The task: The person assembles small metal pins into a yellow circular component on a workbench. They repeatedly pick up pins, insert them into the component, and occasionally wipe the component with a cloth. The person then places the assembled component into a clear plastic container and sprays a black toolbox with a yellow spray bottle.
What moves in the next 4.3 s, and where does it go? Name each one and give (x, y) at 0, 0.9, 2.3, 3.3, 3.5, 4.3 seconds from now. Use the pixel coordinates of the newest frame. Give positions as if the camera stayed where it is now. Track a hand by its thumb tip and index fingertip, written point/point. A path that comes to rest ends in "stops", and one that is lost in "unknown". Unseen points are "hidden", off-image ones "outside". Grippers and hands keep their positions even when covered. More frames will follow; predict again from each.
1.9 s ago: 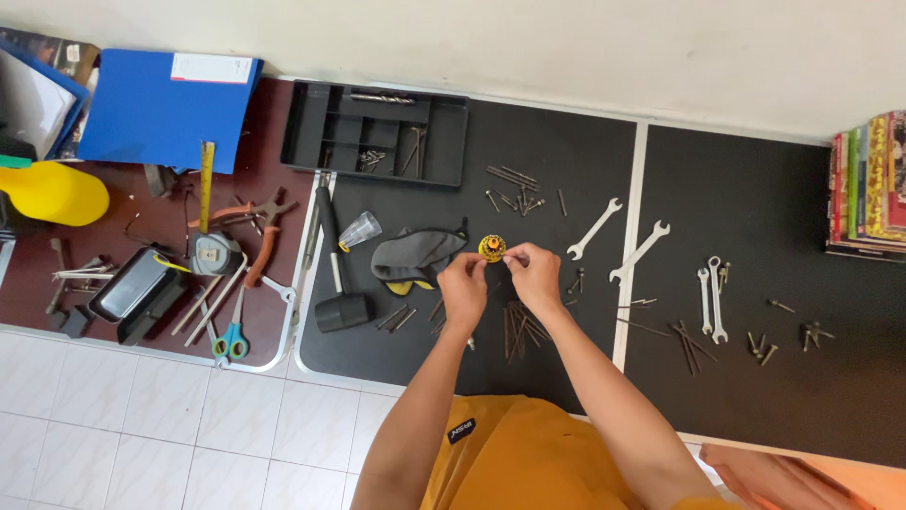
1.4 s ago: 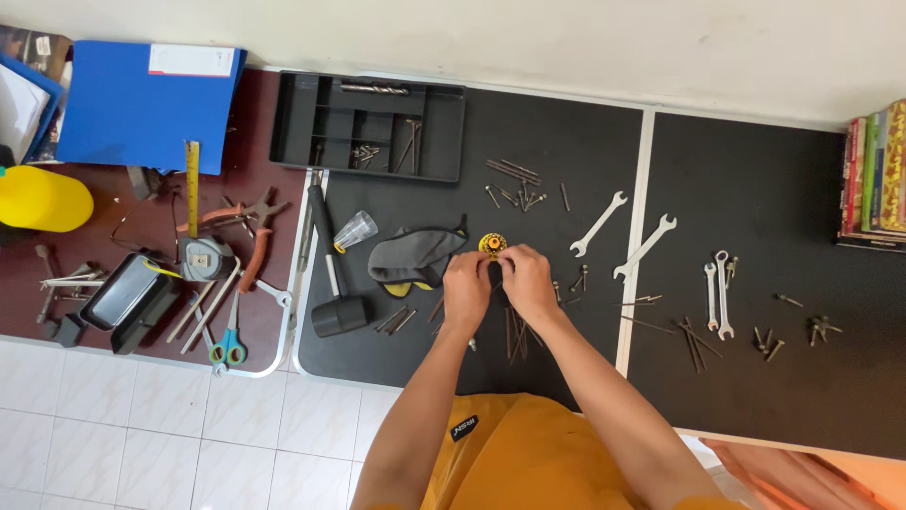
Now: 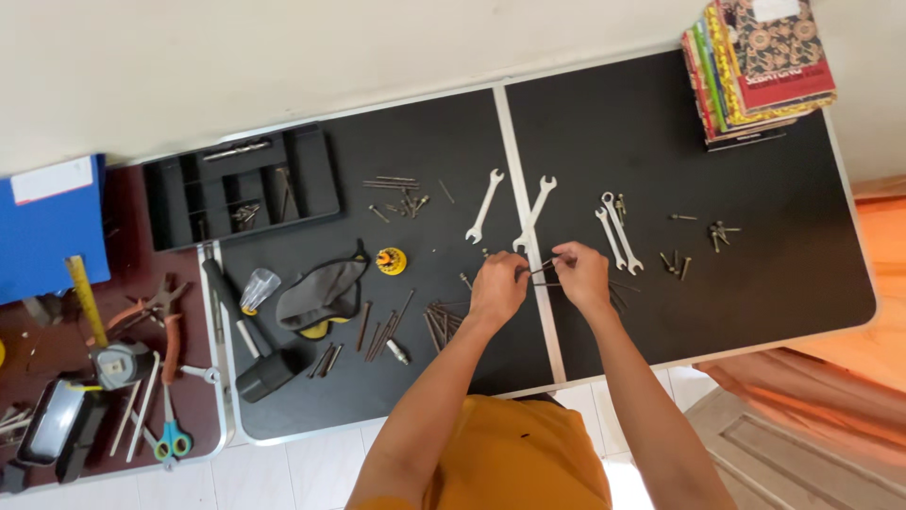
small metal pin bit: hidden (551, 259) (423, 282) (396, 274) hidden hidden
left hand: (526, 275)/(524, 269) (543, 265)/(537, 263) (404, 290)/(404, 284) (385, 284)/(382, 281) (387, 284)/(385, 279) (389, 297)/(384, 295)
right hand: (558, 260)/(557, 249) (559, 263)/(562, 260) (438, 278)/(437, 271) (403, 274)/(402, 260) (402, 274)/(399, 260) (406, 280)/(407, 267)

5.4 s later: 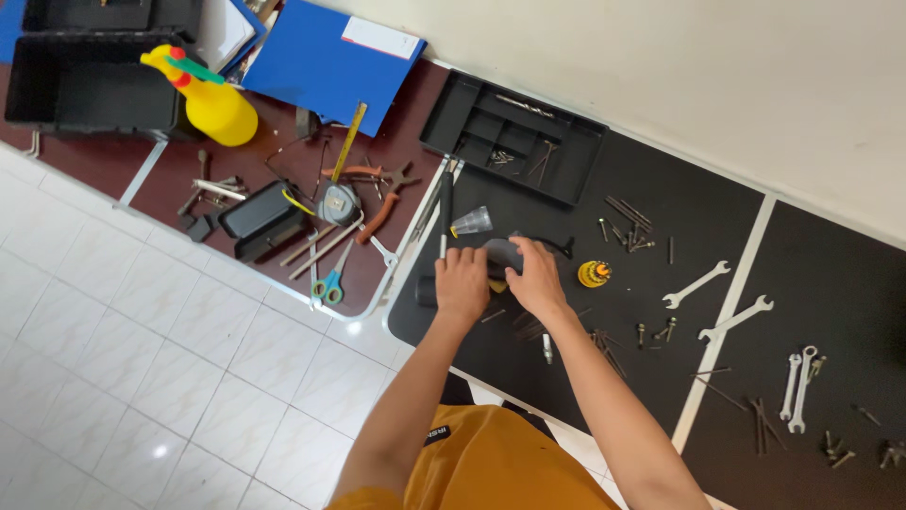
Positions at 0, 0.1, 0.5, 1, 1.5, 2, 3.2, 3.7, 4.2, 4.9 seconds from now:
clear plastic cover with yellow loop: (471, 221) (471, 221) (465, 217) (501, 207) (522, 244) (553, 296) hidden hidden (538, 281) (539, 289)
grey and yellow cloth: (501, 258) (497, 252) (488, 264) (490, 245) (513, 248) (523, 284) (537, 276) (486, 244) (512, 309) (512, 283)
left hand: (480, 276)/(482, 252) (479, 277)/(480, 240) (474, 253)/(472, 246) (478, 238)/(473, 229) (528, 273)/(525, 226) (518, 237)/(529, 239) (550, 276)/(556, 258) (556, 300)/(567, 263) (501, 225)/(502, 221) (516, 254)/(521, 244)
right hand: (509, 269)/(512, 237) (504, 257)/(504, 227) (479, 224)/(491, 217) (511, 222)/(521, 220) (546, 259)/(559, 241) (550, 310)/(562, 280) (534, 310)/(553, 274) (551, 283)/(553, 270) (555, 294)/(565, 276) (550, 294)/(543, 273)

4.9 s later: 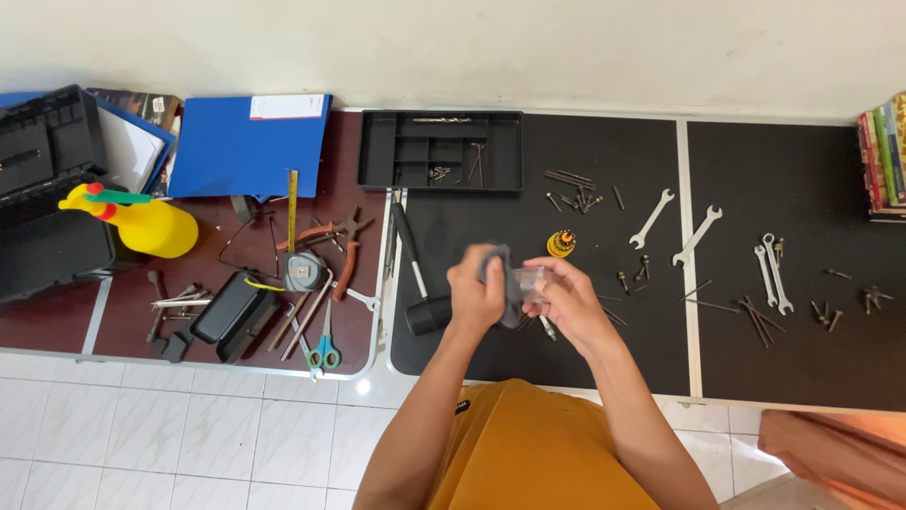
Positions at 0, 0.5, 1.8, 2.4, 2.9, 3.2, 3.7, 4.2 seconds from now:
clear plastic cover with yellow loop: (528, 282) (545, 277) (530, 273) (551, 282) (539, 271) (525, 275) (540, 268) (558, 275)
grey and yellow cloth: (503, 286) (526, 282) (513, 295) (530, 281) (511, 287) (532, 313) (520, 291) (506, 273)
left hand: (496, 259)/(497, 249) (534, 284)/(531, 259) (487, 244)/(486, 240) (543, 278)/(536, 256) (496, 250)/(485, 240) (525, 272)/(523, 264) (505, 250)/(489, 227) (508, 268)/(473, 237)
right hand: (539, 282)/(526, 267) (535, 289)/(530, 263) (529, 289)/(530, 258) (540, 288)/(544, 270) (543, 284)/(551, 266) (530, 287)/(528, 268) (537, 280)/(542, 258) (528, 294)/(558, 254)

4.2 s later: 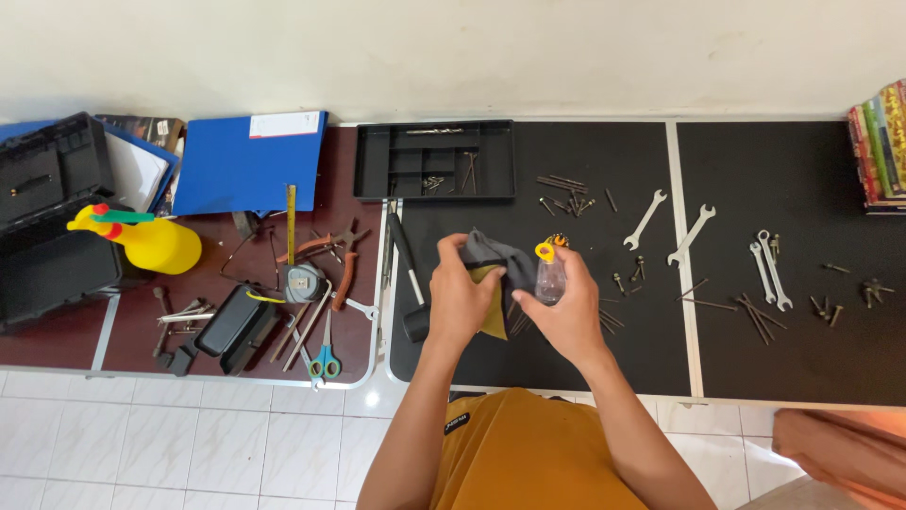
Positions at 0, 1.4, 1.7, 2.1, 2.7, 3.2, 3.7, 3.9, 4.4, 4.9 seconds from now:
clear plastic cover with yellow loop: (548, 275) (551, 248) (538, 255) (520, 266) (533, 265) (543, 265) (536, 265) stops
grey and yellow cloth: (497, 273) (514, 296) (486, 248) (498, 255) (506, 262) (521, 270) (524, 263) (515, 271) (512, 289) (467, 284)
left hand: (499, 268)/(464, 239) (492, 269)/(487, 235) (541, 280)/(535, 236) (512, 263)/(497, 247) (547, 302)/(541, 259) (513, 292)/(525, 248) (541, 293)/(541, 242) (513, 274)/(511, 236) (506, 270)/(499, 241) (540, 273)/(543, 239)
right hand: (519, 294)/(548, 254) (565, 236)/(553, 238) (541, 255)/(529, 253) (530, 259)/(518, 251) (553, 254)/(540, 248) (546, 264)/(546, 252) (546, 259)/(544, 243) (538, 267)/(544, 250) (527, 283)/(536, 253) (525, 281)/(536, 245)

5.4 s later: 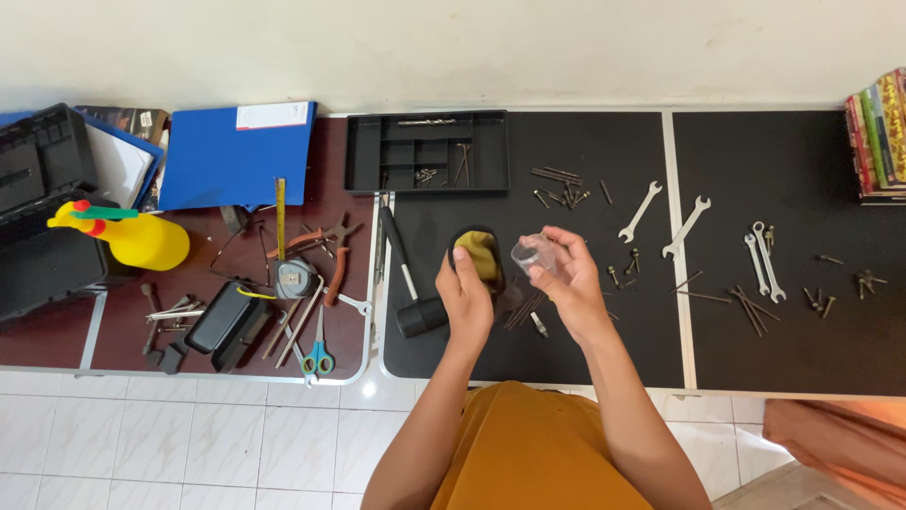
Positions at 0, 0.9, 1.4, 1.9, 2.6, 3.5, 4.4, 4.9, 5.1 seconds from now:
yellow round screwdriver bit holder: (548, 236) (548, 236) (548, 236) (548, 236) (545, 234) (544, 236) (524, 265) (518, 270) (514, 265)
clear plastic cover with yellow loop: (535, 256) (526, 273) (530, 265) (548, 257) (567, 223) (565, 228) (536, 242) stops
grey and yellow cloth: (478, 261) (494, 285) (486, 269) (495, 272) (457, 279) stops
left hand: (460, 249)/(481, 240) (494, 265)/(485, 260) (486, 258)/(482, 249) (474, 246)/(477, 243) (547, 264)/(532, 223) (548, 255)/(543, 229) (537, 275)/(524, 243) (532, 279)/(523, 245) (532, 270)/(513, 243)
right hand: (531, 268)/(543, 233) (513, 290)/(520, 258) (523, 282)/(530, 255) (553, 271)/(566, 239) (564, 233)/(570, 207) (565, 239)/(567, 209) (542, 255)/(526, 218) (532, 262)/(524, 220) (525, 259)/(534, 226)

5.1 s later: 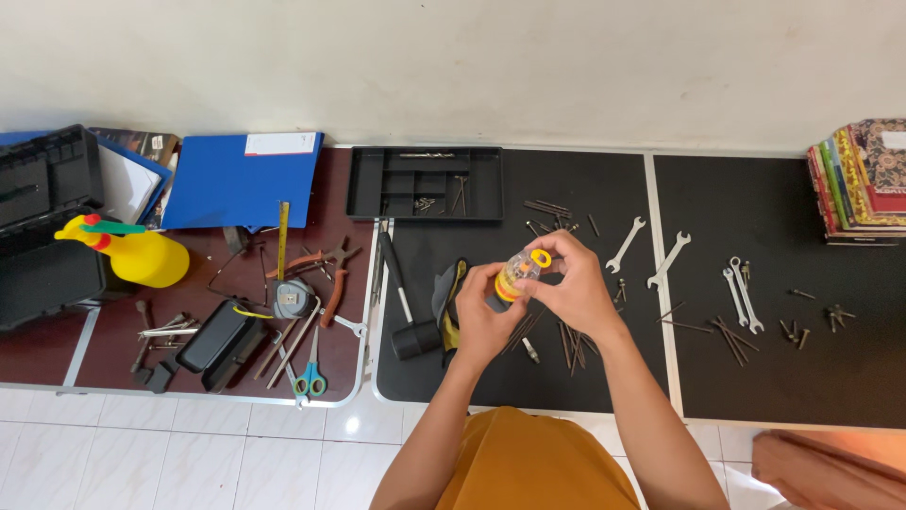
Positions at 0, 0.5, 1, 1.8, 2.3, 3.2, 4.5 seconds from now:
yellow round screwdriver bit holder: (508, 286) (516, 294) (510, 287) (520, 288) (527, 287) (518, 291) (517, 291)
left hand: (524, 293)/(507, 267) (526, 309)/(523, 277) (534, 295)/(510, 272) (539, 290)/(519, 274) (548, 297)/(533, 274) (543, 302)/(524, 279) (540, 300)/(523, 278)
right hand: (518, 281)/(527, 251) (528, 283)/(516, 254) (515, 272)/(537, 245) (513, 272)/(531, 247) (540, 284)/(536, 249) (524, 287)/(521, 258) (528, 295)/(523, 250)

